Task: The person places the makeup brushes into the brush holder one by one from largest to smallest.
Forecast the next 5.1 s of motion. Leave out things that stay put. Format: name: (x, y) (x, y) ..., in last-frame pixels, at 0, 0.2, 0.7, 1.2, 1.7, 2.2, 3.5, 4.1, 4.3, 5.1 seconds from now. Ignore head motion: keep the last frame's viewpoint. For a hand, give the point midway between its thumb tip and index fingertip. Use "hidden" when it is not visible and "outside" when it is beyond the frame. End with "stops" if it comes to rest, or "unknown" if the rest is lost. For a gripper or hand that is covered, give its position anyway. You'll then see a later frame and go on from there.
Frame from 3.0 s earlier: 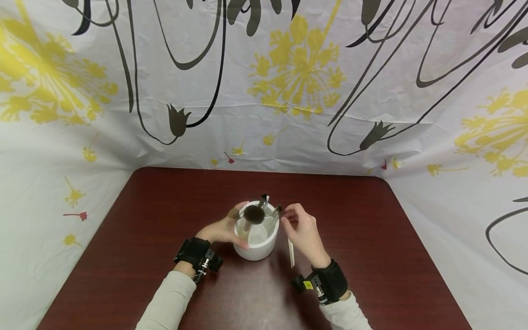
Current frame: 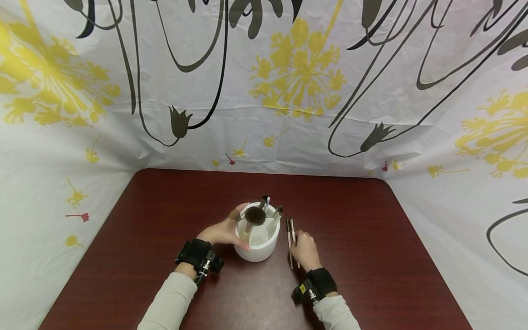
small white makeup brush with wider handle: (295, 243) (297, 241) (297, 235) (294, 226) (292, 221) (291, 218) (285, 216) (284, 219) (283, 220) (277, 225)
right hand: (298, 241) (300, 240) (301, 233) (298, 225) (295, 221) (295, 220) (290, 216) (289, 219) (288, 219) (285, 222)

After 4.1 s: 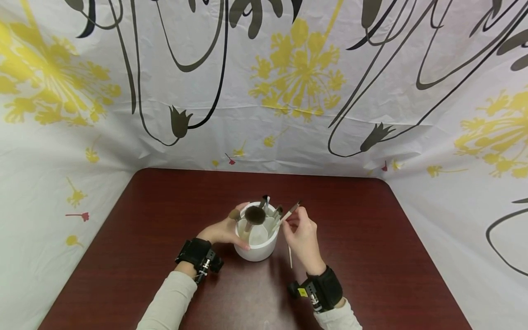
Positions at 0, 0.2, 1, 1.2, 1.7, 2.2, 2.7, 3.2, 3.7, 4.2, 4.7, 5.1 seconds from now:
small white makeup brush with wider handle: (284, 219) (283, 219) (277, 225) stops
thinnest white makeup brush: (290, 244) (290, 244) (290, 244) (290, 244) (290, 244) (290, 244) (290, 244) (289, 243) (289, 243) (290, 243) (294, 236) (295, 228)
right hand: (289, 218) (288, 219) (285, 222) (286, 221) (299, 219) (297, 226) (293, 232) (292, 238) (292, 239) (293, 240) (297, 232) (298, 223)

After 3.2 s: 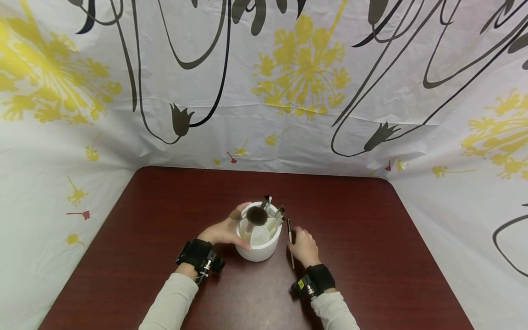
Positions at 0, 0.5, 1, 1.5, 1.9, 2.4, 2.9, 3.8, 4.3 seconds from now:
thinnest white makeup brush: (291, 244) (292, 244) (293, 244) (296, 237) (297, 229) (295, 221) (295, 217) (290, 219) (283, 223)
right hand: (294, 238) (294, 239) (295, 240) (299, 232) (300, 224) (300, 217) (300, 216) (295, 219) (290, 222)

